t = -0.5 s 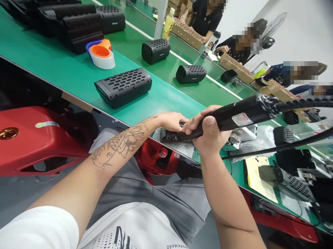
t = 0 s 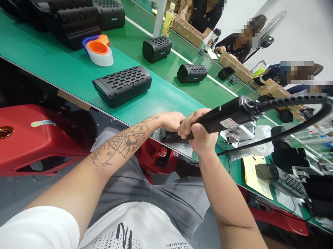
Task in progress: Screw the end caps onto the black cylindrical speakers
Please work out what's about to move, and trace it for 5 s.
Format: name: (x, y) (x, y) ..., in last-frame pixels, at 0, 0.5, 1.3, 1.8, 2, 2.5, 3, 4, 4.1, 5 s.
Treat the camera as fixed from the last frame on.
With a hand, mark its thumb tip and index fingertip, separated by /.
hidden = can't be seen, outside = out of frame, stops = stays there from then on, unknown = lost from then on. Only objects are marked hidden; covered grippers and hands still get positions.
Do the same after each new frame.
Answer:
black corded electric screwdriver: (219, 120) (282, 132) (297, 148) (316, 153) outside (279, 145) (272, 145) (277, 134) (282, 137) (245, 123)
black cylindrical perforated speaker: (174, 136) (184, 133) (220, 94) (232, 100) stops
black cylindrical perforated speaker: (192, 73) (192, 73) (192, 73) (187, 82) (180, 116) (180, 133) stops
left hand: (178, 136)/(177, 133) (176, 134)/(178, 122) (212, 91)/(209, 77) (179, 89)/(175, 73) (170, 120)/(166, 103) (166, 138)/(172, 121) (165, 139)/(172, 121) (166, 141)/(168, 118) (167, 141)/(169, 118) (168, 143)/(172, 121)
right hand: (190, 123)/(195, 120) (262, 120)/(247, 117) (271, 138)/(275, 138) (293, 144)/(293, 142) (311, 156)/(308, 150) (258, 136)/(252, 135) (240, 141)/(237, 141) (267, 124)/(266, 129) (271, 125)/(270, 129) (218, 120)/(219, 122)

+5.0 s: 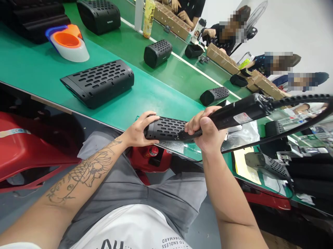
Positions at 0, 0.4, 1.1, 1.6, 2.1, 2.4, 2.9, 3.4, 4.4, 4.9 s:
black corded electric screwdriver: (229, 116) (225, 120) (262, 124) (254, 125) (207, 113) (206, 116) (203, 118) (269, 120) (254, 127) (246, 127)
left hand: (158, 142)/(160, 118) (158, 142)/(159, 118) (161, 142)/(161, 117) (162, 142)/(163, 118) (163, 144)/(166, 120) (164, 144)/(166, 120) (163, 142)/(164, 119) (169, 164)/(190, 159) (171, 139)/(185, 119) (172, 139)/(184, 118)
right hand: (201, 114)/(205, 116) (194, 122)/(200, 123) (255, 112)/(253, 119) (226, 118)/(220, 115) (174, 117)/(183, 116) (171, 121)/(181, 115) (165, 123)/(177, 120) (257, 106)/(258, 115) (229, 122)/(230, 122) (217, 126)/(221, 125)

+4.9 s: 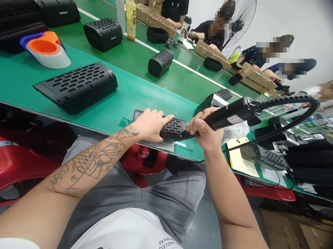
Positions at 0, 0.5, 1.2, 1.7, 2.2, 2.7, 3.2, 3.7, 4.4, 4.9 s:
black corded electric screwdriver: (224, 118) (255, 107) (236, 114) (200, 108) (196, 110) (218, 110) (249, 115) (196, 103) (200, 118) (187, 115)
black cylindrical perforated speaker: (162, 127) (161, 127) (159, 128) (158, 128) (156, 130) (159, 130) (160, 128) (156, 132) (147, 130) (147, 130)
left hand: (161, 139)/(172, 116) (164, 139)/(171, 115) (166, 123)/(160, 118) (166, 122)/(160, 123) (167, 123)/(159, 123) (166, 123)/(160, 121) (163, 122)/(159, 120) (163, 125)/(160, 125) (153, 134)/(154, 138) (145, 143)/(155, 119)
right hand: (194, 119)/(202, 119) (235, 98)/(237, 105) (211, 110)/(209, 109) (167, 110)/(180, 111) (162, 115)/(176, 113) (195, 105)/(198, 105) (237, 105)/(237, 111) (188, 108)/(173, 98) unknown

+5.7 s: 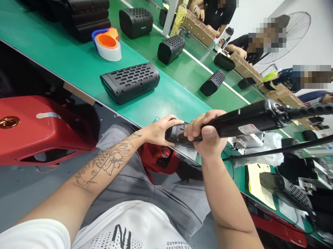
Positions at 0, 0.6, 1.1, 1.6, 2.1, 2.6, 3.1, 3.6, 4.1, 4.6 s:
black corded electric screwdriver: (234, 122) outside (317, 151) (308, 154) outside (287, 149) (277, 147) (308, 151) (299, 149) (286, 143)
black cylindrical perforated speaker: (181, 133) (211, 114) (251, 96) (248, 106) stops
black cylindrical perforated speaker: (212, 83) (212, 83) (212, 83) (248, 84) (193, 129) (189, 134) (188, 133) (194, 136) (199, 138) (199, 139)
left hand: (172, 145)/(185, 124) (184, 126)/(187, 105) (231, 108)/(228, 93) (211, 97)/(206, 81) (162, 133)/(169, 111) (161, 139)/(170, 116) (162, 139)/(170, 116) (166, 141)/(172, 119) (170, 144)/(175, 119) (170, 144)/(178, 119)
right hand: (201, 129)/(201, 127) outside (309, 140)/(294, 143) (295, 142)/(283, 144) outside/(312, 168) (270, 142)/(256, 139) (247, 143)/(242, 141) (284, 139)/(269, 138) (291, 136)/(283, 141) (268, 134)/(250, 131)

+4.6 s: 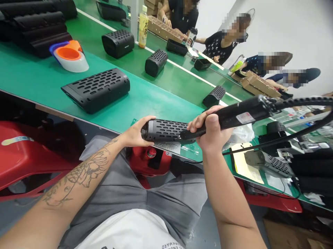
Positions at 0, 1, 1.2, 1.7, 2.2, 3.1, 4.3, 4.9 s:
black corded electric screwdriver: (230, 117) (213, 120) (217, 122) (253, 120) (219, 116) (187, 116) (273, 129) (237, 122)
black cylindrical perforated speaker: (168, 131) (165, 131) (166, 131) (169, 131) (168, 130) (160, 130) (170, 129) (171, 128)
left hand: (152, 143)/(155, 118) (152, 143)/(155, 118) (152, 143)/(153, 118) (152, 144)/(152, 118) (154, 144)/(156, 118) (156, 144)/(156, 118) (167, 140)/(179, 120) (168, 140)/(180, 119)
right hand: (211, 112)/(208, 114) (183, 126)/(192, 125) (196, 122)/(198, 121) (244, 108)/(243, 116) (214, 121)/(193, 111) (159, 123)/(169, 122) (257, 118)/(246, 121) (217, 118)/(217, 121)

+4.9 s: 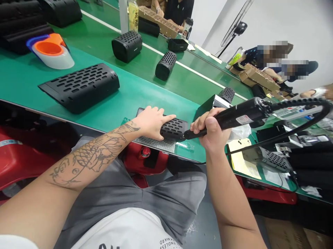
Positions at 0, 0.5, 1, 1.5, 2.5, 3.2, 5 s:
black corded electric screwdriver: (230, 118) (225, 121) (255, 113) (248, 116) (200, 109) (239, 109) (161, 107)
left hand: (162, 138)/(174, 117) (162, 138)/(174, 116) (165, 138)/(170, 117) (163, 120)/(157, 118) (166, 121)/(158, 122) (164, 120)/(158, 121) unknown
right hand: (207, 115)/(209, 117) (200, 121)/(203, 122) (245, 100)/(244, 110) (242, 105)/(242, 112) (168, 112)/(180, 113) (213, 100)/(213, 102) (124, 117)/(148, 116)

